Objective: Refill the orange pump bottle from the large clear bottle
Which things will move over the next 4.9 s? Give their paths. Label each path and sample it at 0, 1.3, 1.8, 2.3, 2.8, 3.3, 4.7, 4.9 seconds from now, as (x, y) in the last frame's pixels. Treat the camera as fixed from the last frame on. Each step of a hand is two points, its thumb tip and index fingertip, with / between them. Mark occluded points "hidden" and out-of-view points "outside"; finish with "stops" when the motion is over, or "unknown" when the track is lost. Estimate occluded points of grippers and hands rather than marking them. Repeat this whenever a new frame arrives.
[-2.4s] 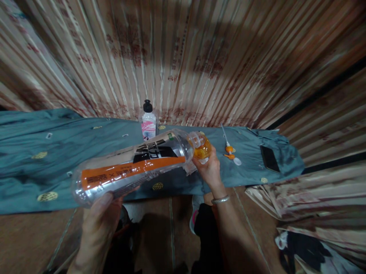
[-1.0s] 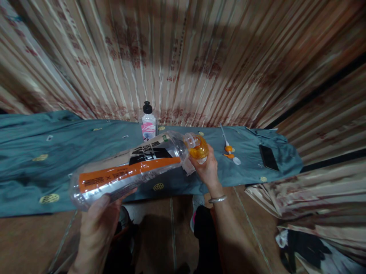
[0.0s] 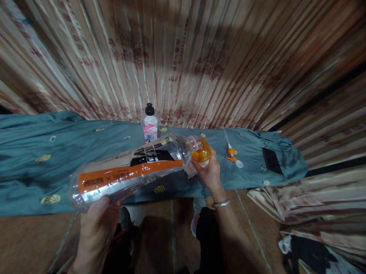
left hand: (109, 189)/(108, 174) (108, 188)/(105, 172) (112, 189)/(105, 172) (112, 190)/(104, 171) (122, 191)/(108, 167) (125, 188)/(115, 168) (121, 188)/(100, 162) (120, 187)/(101, 161)

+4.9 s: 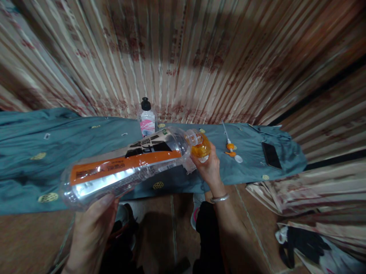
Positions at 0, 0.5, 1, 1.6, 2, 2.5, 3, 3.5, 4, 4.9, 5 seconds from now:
left hand: (115, 185)/(95, 158) (121, 185)/(96, 158) (116, 186)/(94, 159) (112, 185)/(91, 157) (110, 185)/(89, 157) (111, 185)/(89, 157) (112, 184)/(88, 157) (112, 185)/(89, 154) (112, 186)/(89, 156) (112, 186)/(98, 166) (111, 187)/(98, 166)

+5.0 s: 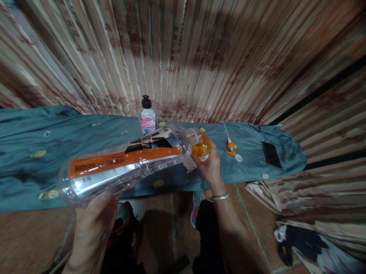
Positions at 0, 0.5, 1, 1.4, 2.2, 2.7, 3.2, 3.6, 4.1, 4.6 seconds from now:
left hand: (111, 185)/(98, 163) (114, 183)/(105, 166) (114, 183)/(102, 166) (113, 183)/(104, 165) (116, 183)/(105, 164) stops

